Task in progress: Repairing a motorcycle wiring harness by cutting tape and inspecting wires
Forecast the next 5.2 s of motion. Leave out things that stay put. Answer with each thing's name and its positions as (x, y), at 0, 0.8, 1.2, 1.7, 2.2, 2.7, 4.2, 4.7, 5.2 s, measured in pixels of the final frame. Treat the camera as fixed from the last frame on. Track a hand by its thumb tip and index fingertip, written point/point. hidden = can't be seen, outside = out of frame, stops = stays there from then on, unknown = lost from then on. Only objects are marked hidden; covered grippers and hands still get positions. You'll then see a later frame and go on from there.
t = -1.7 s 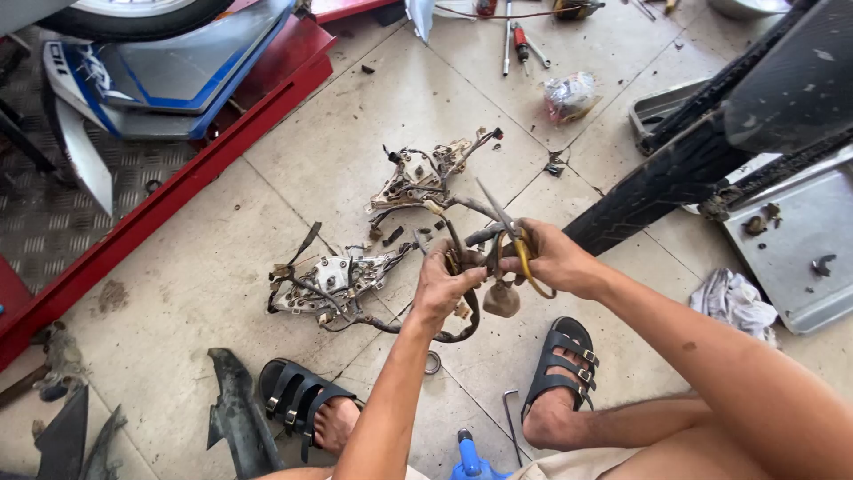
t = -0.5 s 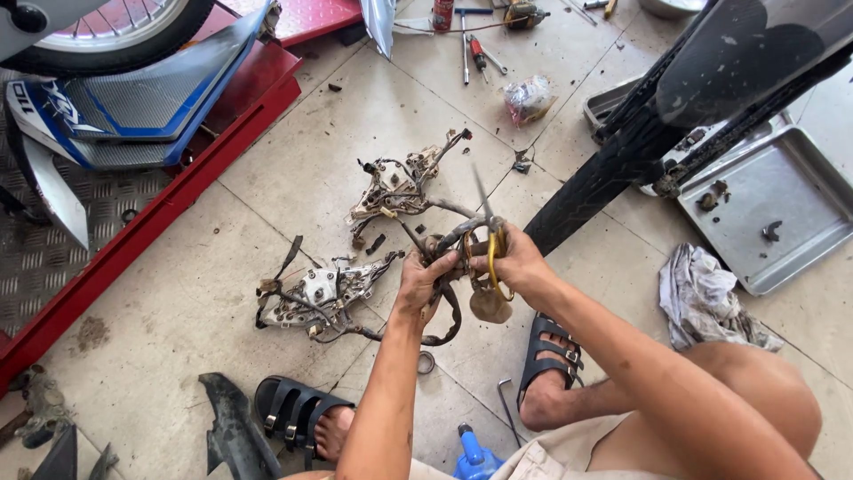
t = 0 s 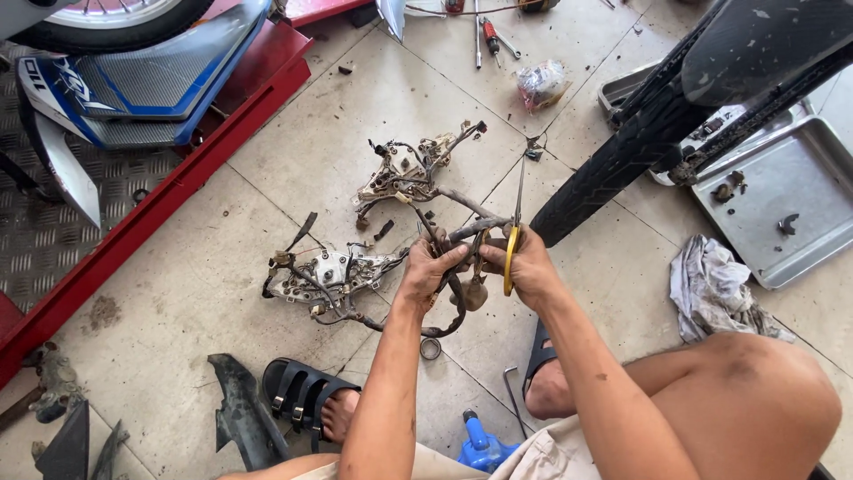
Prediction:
yellow-handled scissors: (514, 233) (512, 238) (515, 236) (509, 237) (499, 244) (501, 251) (502, 256) stops
wiring harness with white plastic housings: (456, 247) (453, 254) (457, 253) (454, 252) (457, 256) (457, 260) (437, 272) stops
left hand: (461, 248)/(442, 242) (435, 259)/(457, 239) (446, 256)/(450, 248) (438, 251)/(441, 245) (469, 268)/(454, 257) (467, 273)/(453, 264) (411, 254)/(415, 257) stops
right hand: (482, 247)/(506, 235) (483, 254)/(507, 242) (483, 252)/(508, 240) (478, 256)/(502, 242) (470, 265)/(490, 245) (470, 267)/(491, 250) (468, 279)/(483, 262) (463, 287)/(473, 265) (464, 287)/(477, 267)

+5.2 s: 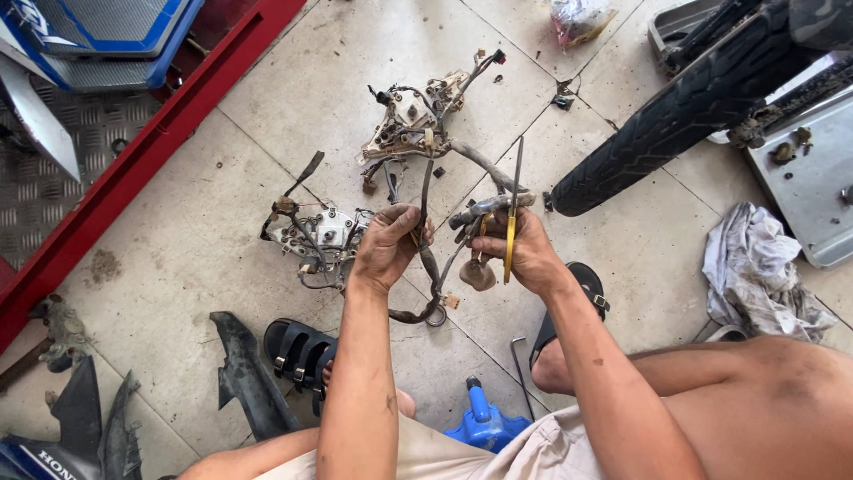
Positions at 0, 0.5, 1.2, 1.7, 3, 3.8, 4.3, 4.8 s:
left hand: (413, 209)/(414, 211) (389, 201)/(428, 200) (421, 225)/(429, 198) (433, 225)/(438, 200) (430, 224)/(435, 202) (434, 225)/(439, 202) (439, 238)/(445, 193) (443, 220)/(420, 169)
right hand: (473, 244)/(489, 221) (482, 238)/(504, 219) (483, 242)/(501, 225) (484, 240)/(498, 222) (484, 238)/(502, 222) (485, 239)/(503, 218) stops

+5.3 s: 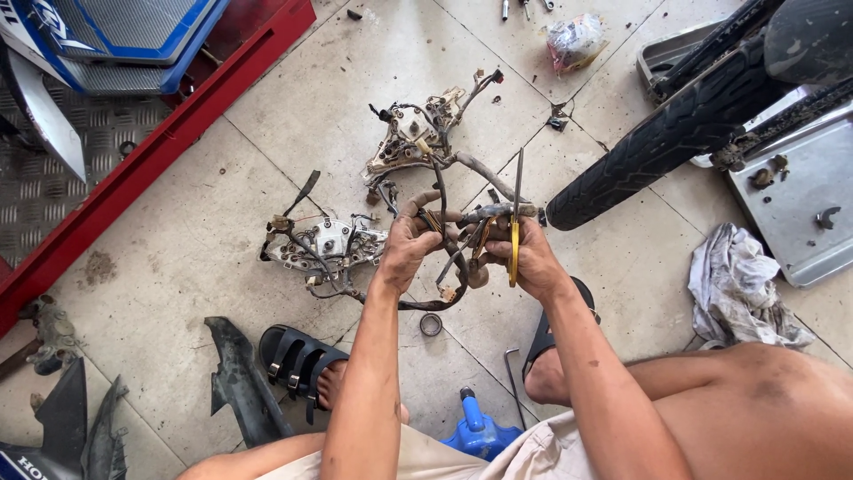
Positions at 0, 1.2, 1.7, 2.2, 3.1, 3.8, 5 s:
yellow-handled scissors: (516, 219) (510, 217) (515, 220) (519, 218) (535, 213) stops
left hand: (439, 235)/(436, 191) (460, 237)/(441, 206) (453, 235)/(429, 210) (457, 238)/(431, 212) (435, 260)/(445, 202) (441, 251)/(439, 213) (447, 249)/(441, 216)
right hand: (488, 244)/(507, 226) (479, 229)/(487, 222) (487, 223)/(487, 224) (487, 220)/(494, 225) (507, 214)/(510, 220) stops

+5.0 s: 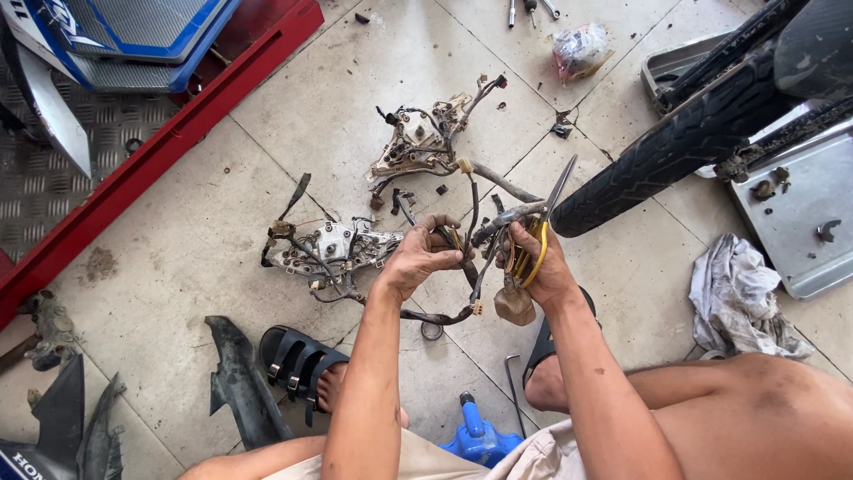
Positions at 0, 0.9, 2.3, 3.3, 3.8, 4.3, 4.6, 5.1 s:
yellow-handled scissors: (545, 221) (540, 223) (537, 243) (454, 238) (435, 264) (426, 237) (429, 221) (446, 229)
wiring harness with white plastic housings: (469, 239) (476, 236) (458, 218) (410, 247) (398, 258) (392, 231) (397, 230) (402, 236)
left hand: (461, 256)/(455, 224) (502, 245)/(487, 237) (469, 223)/(463, 209) (412, 258)/(403, 250) (410, 300)/(401, 284) (402, 272)/(384, 246) (408, 265)/(400, 235) (411, 263)/(396, 242)
right hand: (518, 222)/(519, 226) (510, 228)/(515, 230) (509, 251)/(525, 217) (459, 251)/(453, 232) (418, 284)/(429, 264) (402, 259)/(415, 245) (407, 237)/(422, 225) (422, 255)/(445, 239)

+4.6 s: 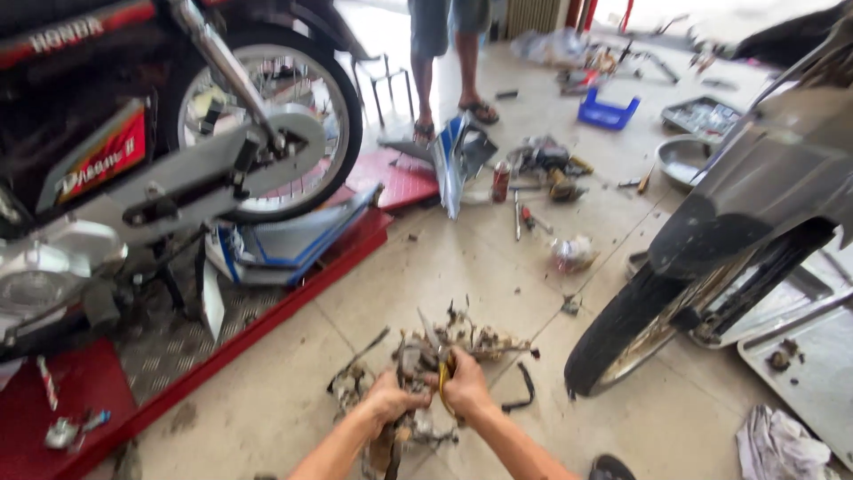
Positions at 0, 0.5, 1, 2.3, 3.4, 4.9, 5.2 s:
yellow-handled scissors: (441, 365) (453, 370) (473, 359) (502, 354) (495, 361) (461, 373) (471, 372)
wiring harness with white plastic housings: (417, 373) (421, 377) (418, 376) (438, 361) (452, 364) (425, 390) (423, 397)
left hand: (426, 402)/(421, 379) (428, 401)/(418, 386) (425, 364)/(414, 371) (420, 350)/(408, 347) (437, 391)/(437, 376) (384, 394)/(391, 382) (376, 422)/(373, 421)
right hand: (425, 378)/(436, 369) (435, 391)/(454, 380) (451, 384)/(465, 367) (479, 364)/(493, 359) (476, 364)/(486, 365) (435, 396)/(447, 378) (448, 406)/(459, 385)

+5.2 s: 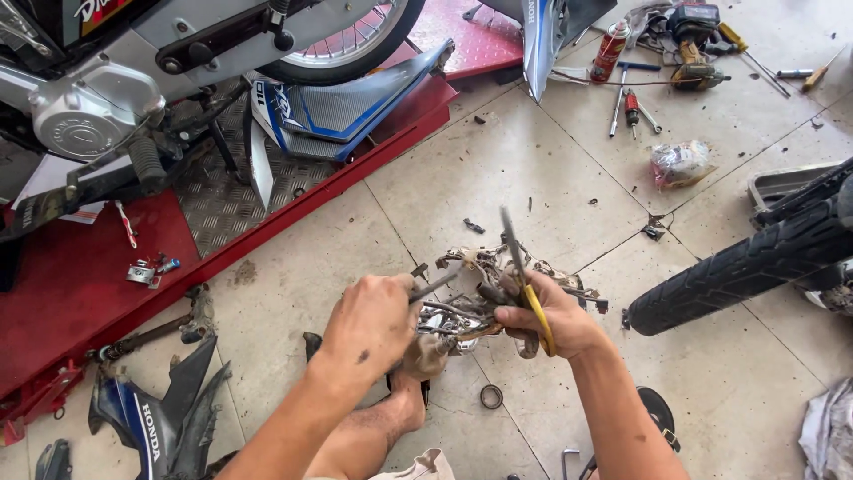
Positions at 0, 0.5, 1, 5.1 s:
yellow-handled scissors: (525, 285) (532, 281) (549, 272) (432, 326)
wiring harness with white plastic housings: (467, 299) (462, 300) (463, 292) (194, 310)
dirty white rag: (829, 433) (829, 433) (829, 433) (370, 292)
left hand: (415, 312)/(412, 310) (407, 331)/(421, 331) (406, 303)/(411, 292) outside
right hand: (491, 312)/(507, 294) (502, 279)/(519, 277) (518, 272)/(533, 274) (417, 329)/(425, 335)

